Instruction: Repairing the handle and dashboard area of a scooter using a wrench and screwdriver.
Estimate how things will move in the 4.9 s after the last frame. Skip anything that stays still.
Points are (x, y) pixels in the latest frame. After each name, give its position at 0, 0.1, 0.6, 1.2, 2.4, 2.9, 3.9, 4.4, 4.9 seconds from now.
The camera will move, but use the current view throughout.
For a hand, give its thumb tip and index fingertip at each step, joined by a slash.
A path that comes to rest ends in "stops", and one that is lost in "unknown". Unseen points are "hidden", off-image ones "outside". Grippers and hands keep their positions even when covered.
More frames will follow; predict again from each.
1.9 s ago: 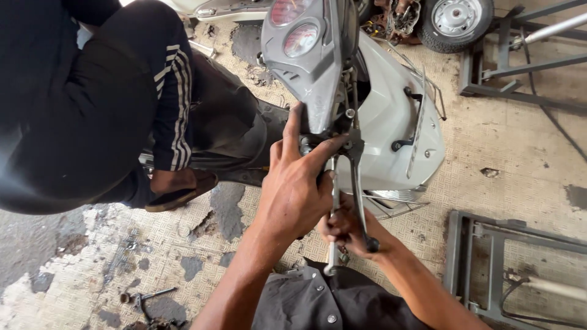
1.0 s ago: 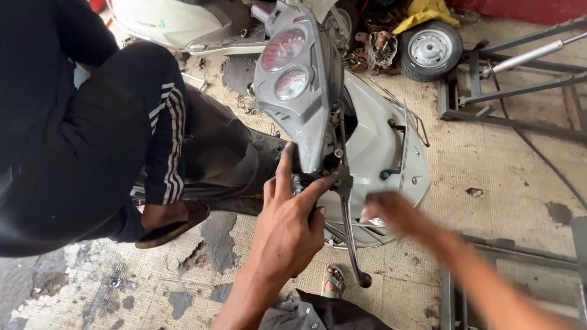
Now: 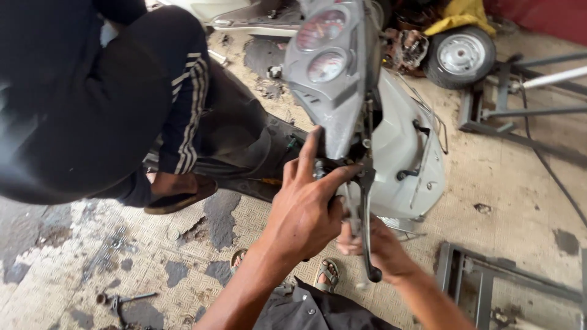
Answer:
silver wrench: (355, 234) (387, 231) (404, 183) (348, 237) (346, 231) (339, 233) (358, 230) (354, 230) (410, 196)
gray scooter handlebar with dashboard: (335, 70) (334, 74) (336, 74) (340, 72) (344, 70) (339, 73) (357, 61) (354, 65) (351, 63)
left hand: (335, 203)/(361, 166) (336, 205)/(364, 168) (336, 203)/(362, 167) (336, 199)/(360, 164) (344, 202)/(365, 164) (344, 201)/(362, 163) (339, 190)/(323, 166) (337, 194)/(323, 169) (336, 196)/(321, 171)
right hand: (349, 241)/(345, 225) (379, 222)/(365, 202) (392, 180)/(387, 182) (338, 235)/(340, 225) (343, 227)/(345, 228) (341, 225)/(338, 209) (353, 222)/(352, 225) (351, 210)/(350, 211) (390, 190)/(383, 171)

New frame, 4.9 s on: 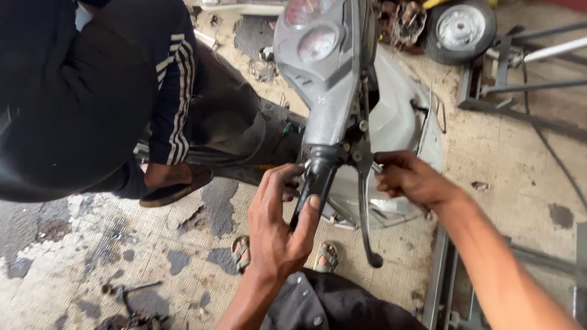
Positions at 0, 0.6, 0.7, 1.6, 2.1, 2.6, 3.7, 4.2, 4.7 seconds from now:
silver wrench: (402, 189) (348, 227) (347, 232) (347, 223) (347, 218) (334, 224) (341, 213) (337, 213) (392, 165)
gray scooter handlebar with dashboard: (327, 48) (323, 56) (324, 58) (321, 60) (320, 56) (326, 48) (321, 40) (319, 39) (330, 44)
right hand: (380, 183)/(373, 162) (343, 216)/(342, 208) (343, 214)/(337, 204) (399, 169)/(391, 166) (342, 206)/(341, 207) (336, 204)/(328, 201) (328, 203)/(329, 203) (337, 189)/(326, 187) (380, 178)/(363, 175)

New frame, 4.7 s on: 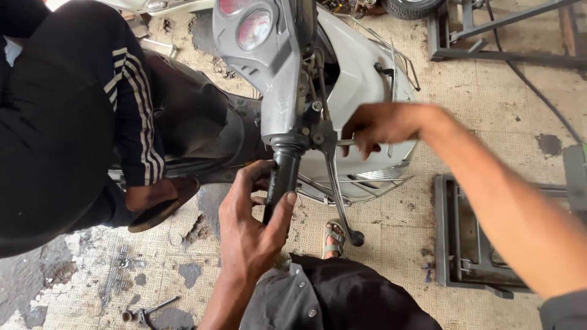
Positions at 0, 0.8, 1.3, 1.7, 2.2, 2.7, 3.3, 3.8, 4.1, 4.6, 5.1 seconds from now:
silver wrench: (365, 142) (323, 194) (373, 145) (314, 205) (363, 166) (323, 209) (308, 208) (363, 151) (362, 148) (315, 210) (357, 166)
gray scooter handlebar with dashboard: (266, 33) (262, 33) (264, 35) (260, 37) (255, 41) (253, 41) (253, 38) (260, 44) (259, 45) (261, 38) (267, 44)
right hand: (356, 157)/(340, 157) (320, 180)/(305, 174) (352, 151)/(352, 155) (316, 169)/(305, 188) (342, 168)/(328, 155) (314, 193)/(310, 189) (309, 167)/(296, 171) (343, 166)/(321, 159) (346, 158)/(339, 158) (305, 184)/(299, 181) (338, 164)/(320, 159)

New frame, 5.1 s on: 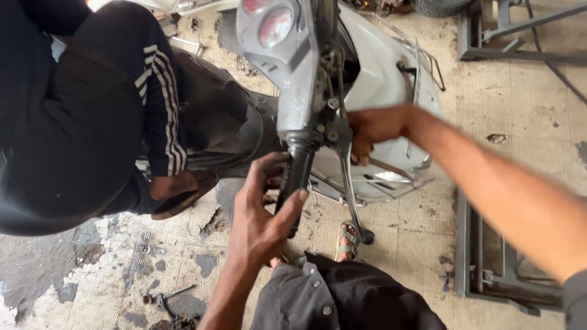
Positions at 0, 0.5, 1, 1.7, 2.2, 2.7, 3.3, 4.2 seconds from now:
silver wrench: (373, 161) (361, 185) (357, 195) (382, 168) (409, 276) (395, 275) (385, 274) (287, 208)
gray scooter handlebar with dashboard: (287, 32) (283, 27) (278, 37) (283, 30) (266, 29) (266, 37) (268, 41) (339, 35)
left hand: (305, 192)/(282, 155) (302, 188)/(280, 153) (303, 210)/(270, 157) (297, 200)/(318, 190) (313, 189)/(304, 202) (304, 162)/(317, 191) (347, 196)/(355, 202) (288, 217)/(292, 217)
right hand: (353, 159)/(335, 152) (332, 170)/(332, 174) (324, 170)/(325, 180) (368, 178)/(387, 182) (386, 250)/(392, 258) (375, 251)/(381, 259) (367, 254)/(374, 261) (292, 195)/(292, 186)

